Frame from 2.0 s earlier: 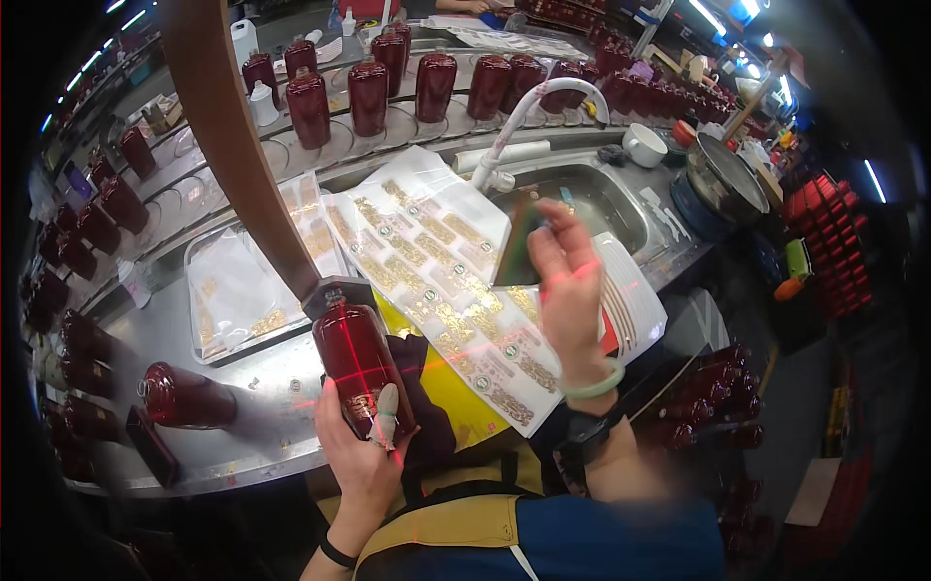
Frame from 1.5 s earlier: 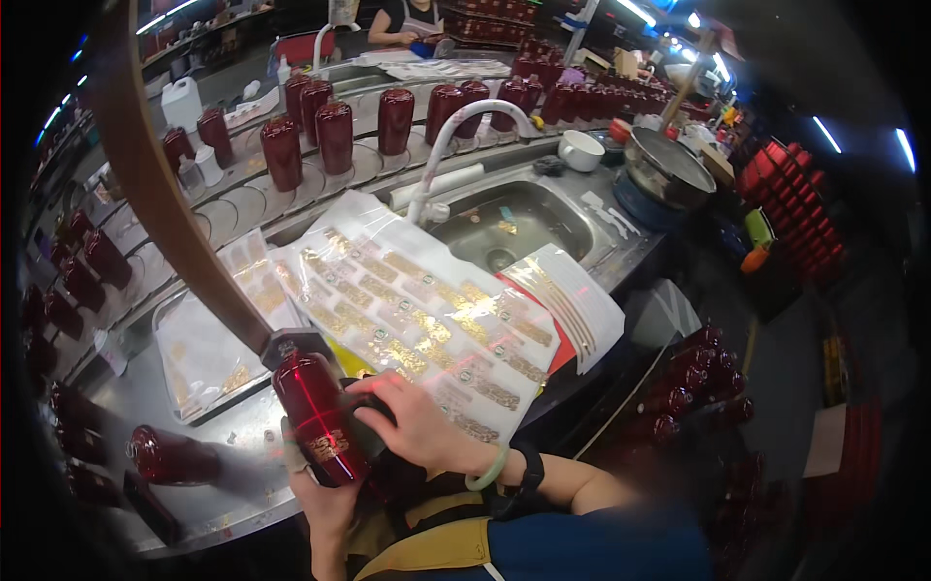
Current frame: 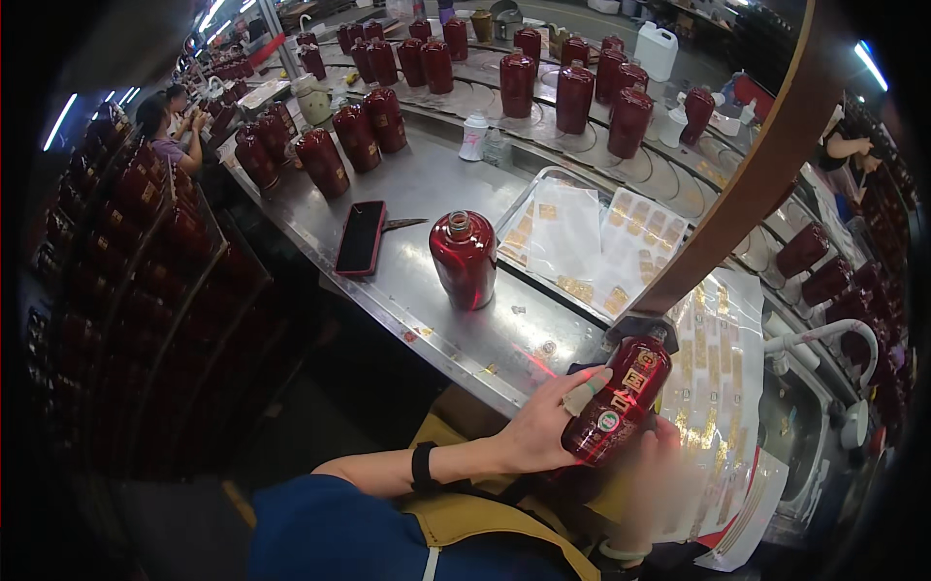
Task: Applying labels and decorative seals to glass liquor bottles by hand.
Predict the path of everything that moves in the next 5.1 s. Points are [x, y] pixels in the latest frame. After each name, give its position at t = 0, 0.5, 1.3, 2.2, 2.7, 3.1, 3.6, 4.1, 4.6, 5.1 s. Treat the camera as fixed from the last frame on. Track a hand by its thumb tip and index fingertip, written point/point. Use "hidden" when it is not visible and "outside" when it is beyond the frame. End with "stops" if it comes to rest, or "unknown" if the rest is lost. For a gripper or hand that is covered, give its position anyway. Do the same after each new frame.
dark green squeegee card: [643, 433] [649, 443] [646, 450] [643, 445] [640, 445] [644, 440] [643, 438] [645, 428] [597, 462] [625, 464]
left hand: [598, 452]/[611, 374] [610, 453]/[619, 373] [584, 453]/[592, 375] [592, 410]/[598, 367] [586, 419]/[593, 365] [605, 415]/[603, 372] [603, 413]/[606, 365] [603, 405]/[605, 366] [587, 419]/[599, 361] [557, 481]/[578, 434]
right hand: [645, 436]/[655, 421] [665, 435]/[672, 421] [659, 445]/[667, 430] [616, 433]/[645, 403] [602, 437]/[642, 402] [617, 422]/[644, 399] [611, 421]/[645, 399] [616, 424]/[651, 399] [584, 494]/[579, 477] [632, 462]/[651, 446]

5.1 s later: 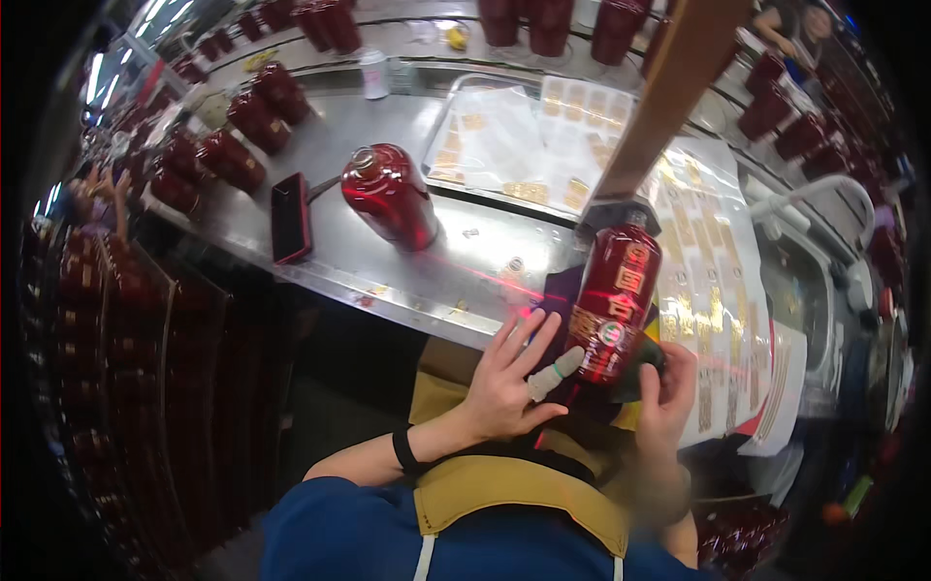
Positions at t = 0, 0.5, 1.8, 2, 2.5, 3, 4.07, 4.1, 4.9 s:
dark green squeegee card: [639, 372] [634, 369] [686, 357] [680, 365] [699, 361] [721, 356] [672, 366] stops
small yellow banana: [457, 38] [457, 38] [457, 38] [643, 44] outside hidden [600, 345] [584, 338] [615, 353]
left hand: [571, 410]/[577, 353] [584, 405]/[607, 364] [573, 78]/[578, 54] [574, 78]/[588, 70] [599, 25]/[581, 17] [534, 84]/[519, 48] [580, 382]/[595, 326] [560, 370]/[568, 321] [544, 336]/[570, 314]
right hand: [645, 368]/[661, 345] [646, 364]/[658, 341] [699, 358]/[711, 343] [696, 373]/[708, 354] [713, 358]/[728, 339] [703, 337]/[702, 328] [645, 358]/[646, 336] [627, 356]/[630, 329] [642, 360]/[641, 348]

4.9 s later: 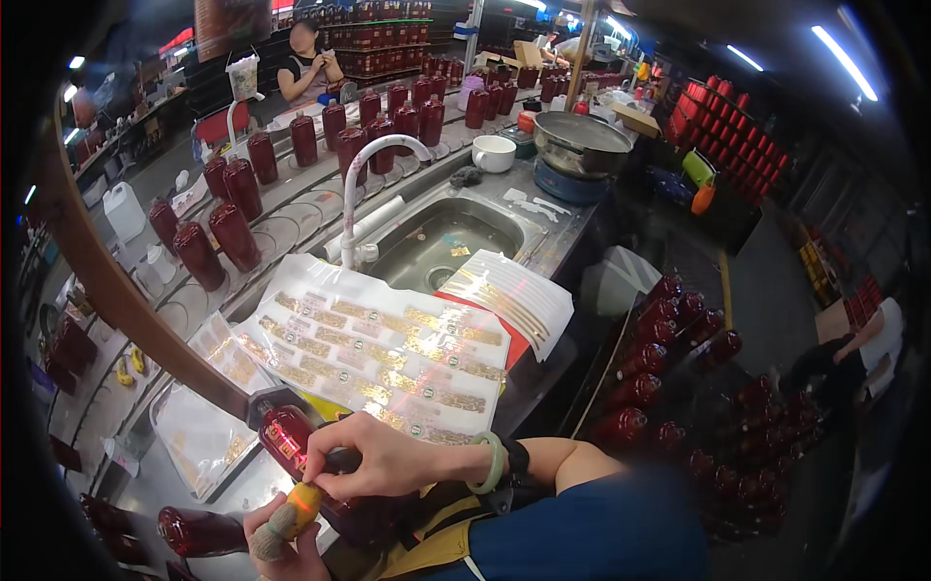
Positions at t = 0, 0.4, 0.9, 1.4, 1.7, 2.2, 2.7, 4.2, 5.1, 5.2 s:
dark green squeegee card: [342, 460] [339, 461] [343, 467] [336, 439] [335, 446] [328, 480] [345, 477] [348, 484] [370, 429] [385, 414]
small yellow banana: [303, 504] [296, 506] [305, 509] [246, 518] [223, 512] [272, 507] [289, 503] [294, 507] [326, 419] [331, 422]
left hand: [304, 521]/[285, 504] [302, 516]/[275, 501] [321, 512]/[287, 489] [264, 518]/[237, 505] [231, 520]/[204, 498] [284, 505]/[256, 480] [260, 525]/[239, 499] [262, 511]/[249, 499] [328, 497]/[286, 471] [349, 508]/[302, 469]
right hand: [325, 485]/[321, 478] [320, 489]/[315, 481] [324, 500]/[312, 497] [303, 466]/[300, 462] [307, 474]/[305, 465] [307, 507]/[266, 477] [322, 507]/[286, 485] [320, 507]/[285, 484] [345, 436]/[336, 434] [328, 411]/[336, 405]

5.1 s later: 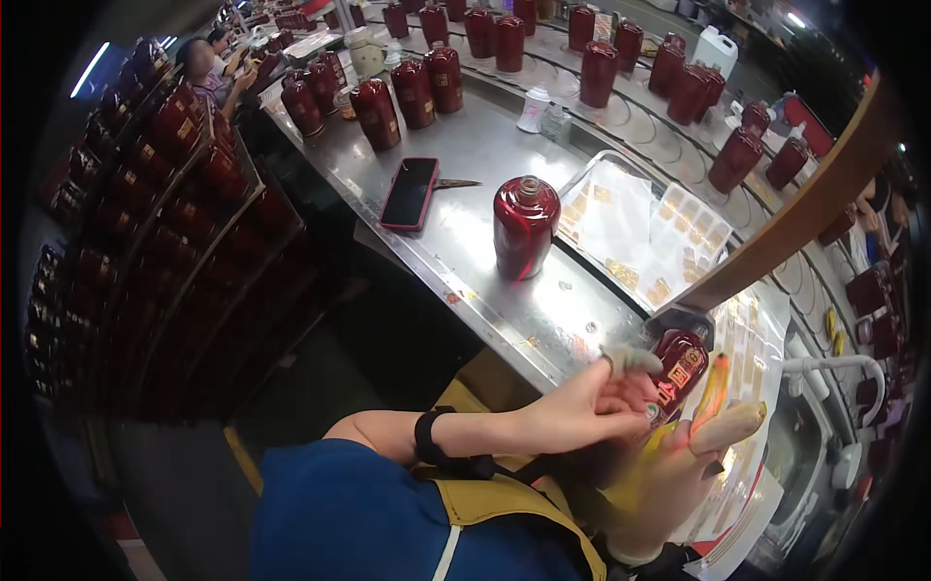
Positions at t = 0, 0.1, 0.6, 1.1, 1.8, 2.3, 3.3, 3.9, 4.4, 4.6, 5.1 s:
dark green squeegee card: [711, 468] [708, 467] [710, 466] [713, 464] [712, 467] [712, 463] [667, 457] [718, 466] [722, 506] [735, 498] outside
small yellow banana: [723, 424] [712, 422] [675, 417] [672, 425] [665, 426] [664, 423] [657, 419] [678, 415] [697, 456] [709, 450] [685, 566]
left hand: [640, 425]/[657, 369] [639, 457]/[669, 396] [637, 432]/[653, 385] [630, 425]/[649, 380] [620, 422]/[643, 386] [623, 423]/[642, 379] [628, 438]/[649, 371] [642, 419]/[653, 337] [675, 457]/[715, 373] [690, 451]/[727, 368] [658, 555]/[694, 530]
right hand: [706, 443]/[699, 426] [720, 416]/[704, 406] [664, 432]/[684, 401] [689, 459]/[712, 433] [695, 454]/[695, 435] [706, 436]/[694, 433] [716, 419]/[702, 403] [716, 449]/[726, 417] [707, 478]/[738, 463] [724, 472]/[751, 445] outside

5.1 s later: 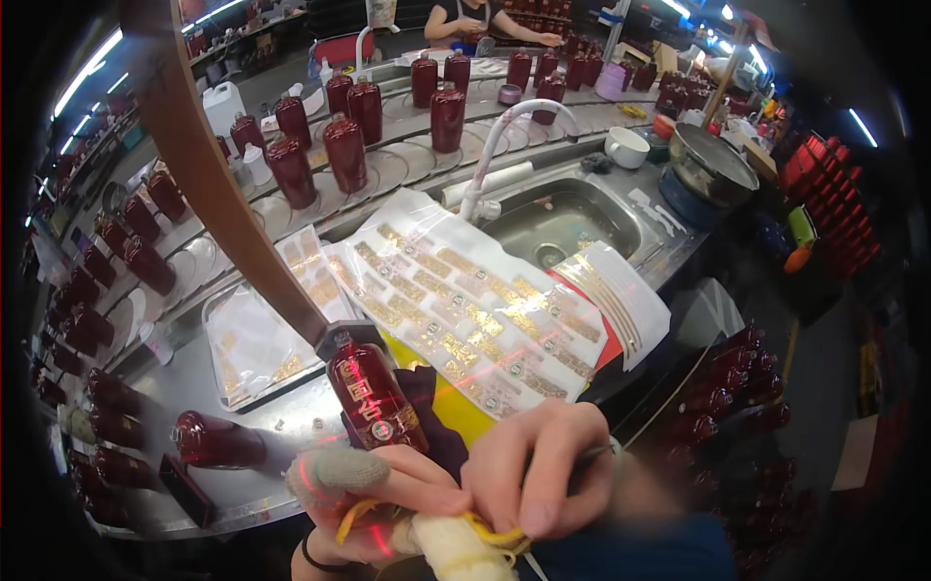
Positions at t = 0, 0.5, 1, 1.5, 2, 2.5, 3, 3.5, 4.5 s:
dark green squeegee card: [594, 452] [577, 434] [563, 419] [552, 406] [557, 387] [660, 373] [742, 354] hidden hidden
small yellow banana: [458, 546] [467, 536] [520, 538] [447, 435] [397, 426] [348, 431] [324, 403] [325, 409] [330, 418]
left hand: [442, 551]/[453, 498] [500, 552]/[507, 568] [506, 544]/[511, 479] [462, 461]/[388, 362] [401, 437]/[336, 351] [356, 444]/[296, 365] [331, 420]/[271, 359] [341, 425]/[274, 361] [343, 430]/[275, 370]
right hand: [528, 535]/[531, 528] [649, 559]/outside [597, 522]/[615, 511] [505, 420]/[489, 381] [511, 407]/[497, 364] outside [700, 343]/[696, 354] [685, 322]/[682, 320] [725, 127]/[771, 130]

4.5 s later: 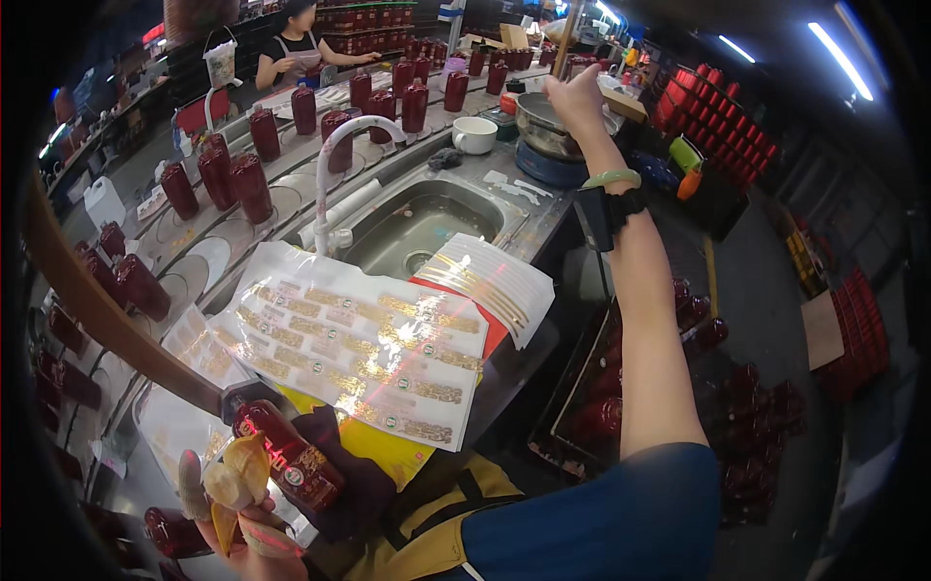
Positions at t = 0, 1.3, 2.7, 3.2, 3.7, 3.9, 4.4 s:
dark green squeegee card: hidden [317, 443] [306, 466] [344, 456] [391, 441] [500, 351] [391, 390]
small yellow banana: [236, 482] [272, 468] [271, 524] outside [337, 506] [445, 351] [572, 309]
left hand: [243, 489]/[183, 453] [281, 483]/[242, 449] [284, 538]/[211, 490] outside [354, 538]/[245, 471] [317, 511]/[220, 453] [193, 528]/[233, 527]
right hand: [549, 81]/[602, 68] [289, 457]/[265, 428] [295, 497]/[267, 472] outside [373, 481]/[351, 454] [473, 339]/[465, 317] [575, 292]/[579, 284]

